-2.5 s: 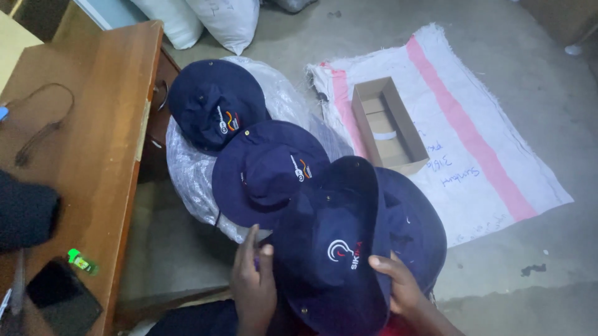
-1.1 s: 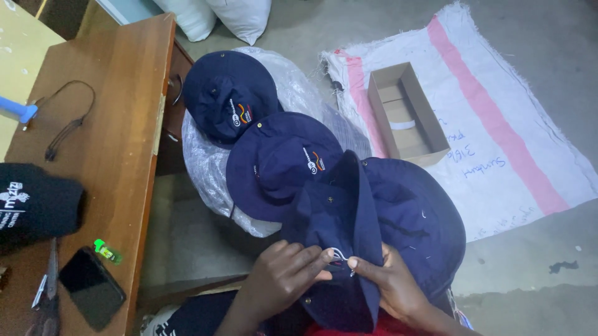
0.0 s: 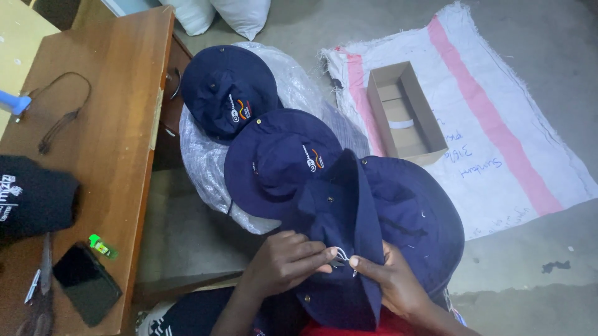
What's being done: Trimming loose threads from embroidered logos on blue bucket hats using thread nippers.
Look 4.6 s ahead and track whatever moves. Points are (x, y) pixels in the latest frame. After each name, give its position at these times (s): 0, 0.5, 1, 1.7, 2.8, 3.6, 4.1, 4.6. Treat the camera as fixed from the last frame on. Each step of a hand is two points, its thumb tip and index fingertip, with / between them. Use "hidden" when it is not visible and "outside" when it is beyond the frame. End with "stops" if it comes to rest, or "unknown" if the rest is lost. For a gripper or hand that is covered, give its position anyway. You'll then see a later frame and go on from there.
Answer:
purple thread nippers: (333, 262) (312, 260) hidden hidden hidden hidden (337, 267) (338, 269)
left hand: (331, 268)/(334, 253) (332, 276)/(336, 263) (329, 282)/(333, 268) (335, 278)/(335, 264) (335, 276)/(334, 265) (329, 265)/(326, 250) (340, 278)/(331, 261) (340, 279)/(333, 261)
right hand: (350, 260)/(344, 242) (348, 259)/(344, 242) (345, 258)/(341, 243) (347, 259)/(345, 245) (346, 261)/(344, 245) (355, 257)/(342, 243) (359, 249)/(341, 245) (360, 249)/(345, 244)

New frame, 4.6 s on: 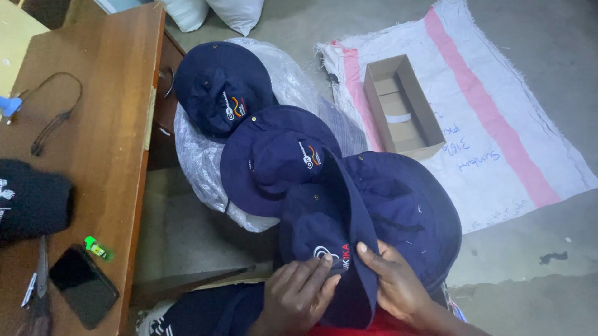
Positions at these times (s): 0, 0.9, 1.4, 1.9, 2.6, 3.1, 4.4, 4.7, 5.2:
navy bucket hat with embroidered logos: (329, 238) (327, 238) (328, 240) (314, 222) (319, 222) stops
purple thread nippers: (335, 267) (333, 266) (333, 265) (328, 265) (330, 266) (328, 264) (326, 266) (316, 276) (314, 278)
left hand: (337, 277)/(330, 259) (334, 275)/(328, 257) (335, 270)/(327, 255) (337, 273)/(321, 249) (333, 272)/(321, 250) (331, 270)/(319, 247) (329, 271)/(322, 246) stops
right hand: (357, 246)/(342, 241) (357, 247)/(340, 244) (348, 266)/(340, 242) (336, 255)/(340, 226) (337, 254)/(334, 235) (338, 253)/(335, 228) (341, 255)/(338, 229) stops

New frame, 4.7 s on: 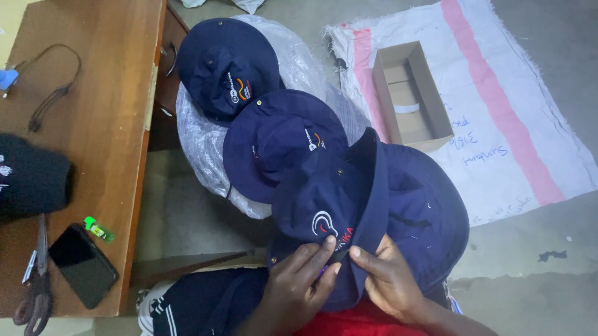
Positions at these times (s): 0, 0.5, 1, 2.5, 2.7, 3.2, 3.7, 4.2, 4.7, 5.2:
navy bucket hat with embroidered logos: (330, 215) (329, 214) (330, 215) (331, 216) (330, 216) (331, 217) (331, 216) (332, 218) (340, 221) (340, 221)
purple thread nippers: (324, 269) (322, 270) hidden hidden hidden hidden hidden hidden (321, 259) (309, 253)
left hand: (337, 265)/(333, 239) (335, 267)/(333, 240) (333, 267)/(335, 241) (341, 260)/(334, 243) (340, 259)/(333, 244) (341, 260)/(333, 243) (338, 261)/(333, 247) (341, 261)/(337, 241) (336, 259)/(346, 244) (328, 258)/(346, 242)
right hand: (351, 250)/(346, 220) (351, 250)/(345, 221) (353, 251)/(349, 222) (354, 251)/(352, 224) (354, 252)/(354, 224) (354, 251)/(352, 224) (356, 249)/(354, 219) (360, 240)/(355, 217) stops

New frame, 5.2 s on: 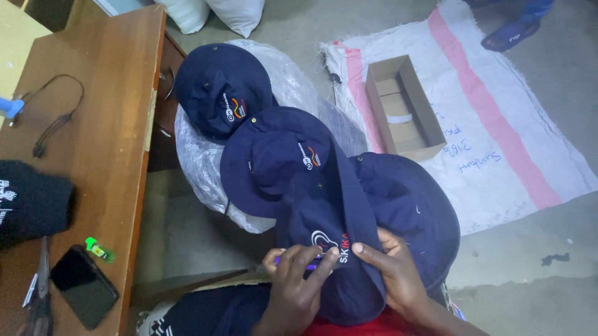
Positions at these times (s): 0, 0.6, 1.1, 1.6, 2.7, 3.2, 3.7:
navy bucket hat with embroidered logos: (331, 231) (330, 233) (330, 230) (335, 229) (371, 222) stops
purple thread nippers: (301, 264) (311, 265) (310, 263) hidden (288, 243) hidden hidden
left hand: (320, 269)/(337, 252) (328, 267)/(337, 252) (322, 263)/(335, 250) (352, 293)/(363, 264) (307, 234)/(322, 217) (369, 315)/(397, 307) (339, 252)/(362, 223)
right hand: (353, 248)/(347, 232) (352, 250)/(346, 234) (353, 250)/(349, 236) (374, 237)/(364, 224) (443, 299)/(446, 288) unknown

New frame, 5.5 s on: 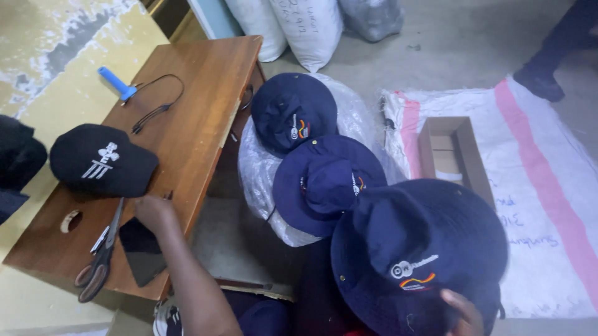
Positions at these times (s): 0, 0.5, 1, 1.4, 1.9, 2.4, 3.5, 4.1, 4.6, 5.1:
navy bucket hat with embroidered logos: hidden (405, 254) (404, 257) (402, 252) (404, 248) (404, 247) (404, 244) (419, 257) (465, 262) (465, 262)
navy bucket hat with embroidered logos: (329, 184) (329, 184) (329, 184) (329, 184) (329, 184) (329, 184) (329, 184) (325, 178) (297, 145) (377, 257)
green lighter: hidden (148, 190) (370, 264) (382, 255) (369, 242) (371, 242) (385, 257) (328, 209) (253, 166) (316, 201)
left hand: (167, 192)/(153, 203) (160, 194)/(141, 193) (364, 280)/(384, 271) (365, 257)/(375, 279) (363, 246)/(365, 267) (368, 249)/(369, 262) (387, 269)/(376, 279) (341, 221)/(330, 219) (270, 164)/(262, 171) (328, 206)/(319, 209)

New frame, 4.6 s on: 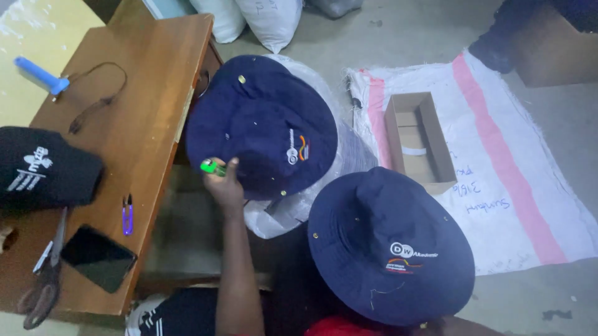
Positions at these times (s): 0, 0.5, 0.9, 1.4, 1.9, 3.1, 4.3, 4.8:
navy bucket hat with embroidered logos: (263, 138) (351, 249) (351, 245) (348, 249) (333, 247) (341, 249) stops
purple thread nippers: (127, 215) (127, 215) (127, 215) (127, 215) (127, 215) (307, 263) (311, 268) (300, 262)
green lighter: (212, 167) (282, 203) (309, 249) (305, 237) (141, 184) (150, 190) stops
left hand: (234, 161)/(226, 169) (298, 202)/(290, 206) (331, 248)/(323, 246) (308, 229)/(306, 220) (152, 187)/(129, 178) (308, 270)/(328, 258) (318, 278)/(322, 264) (315, 270)/(319, 263)

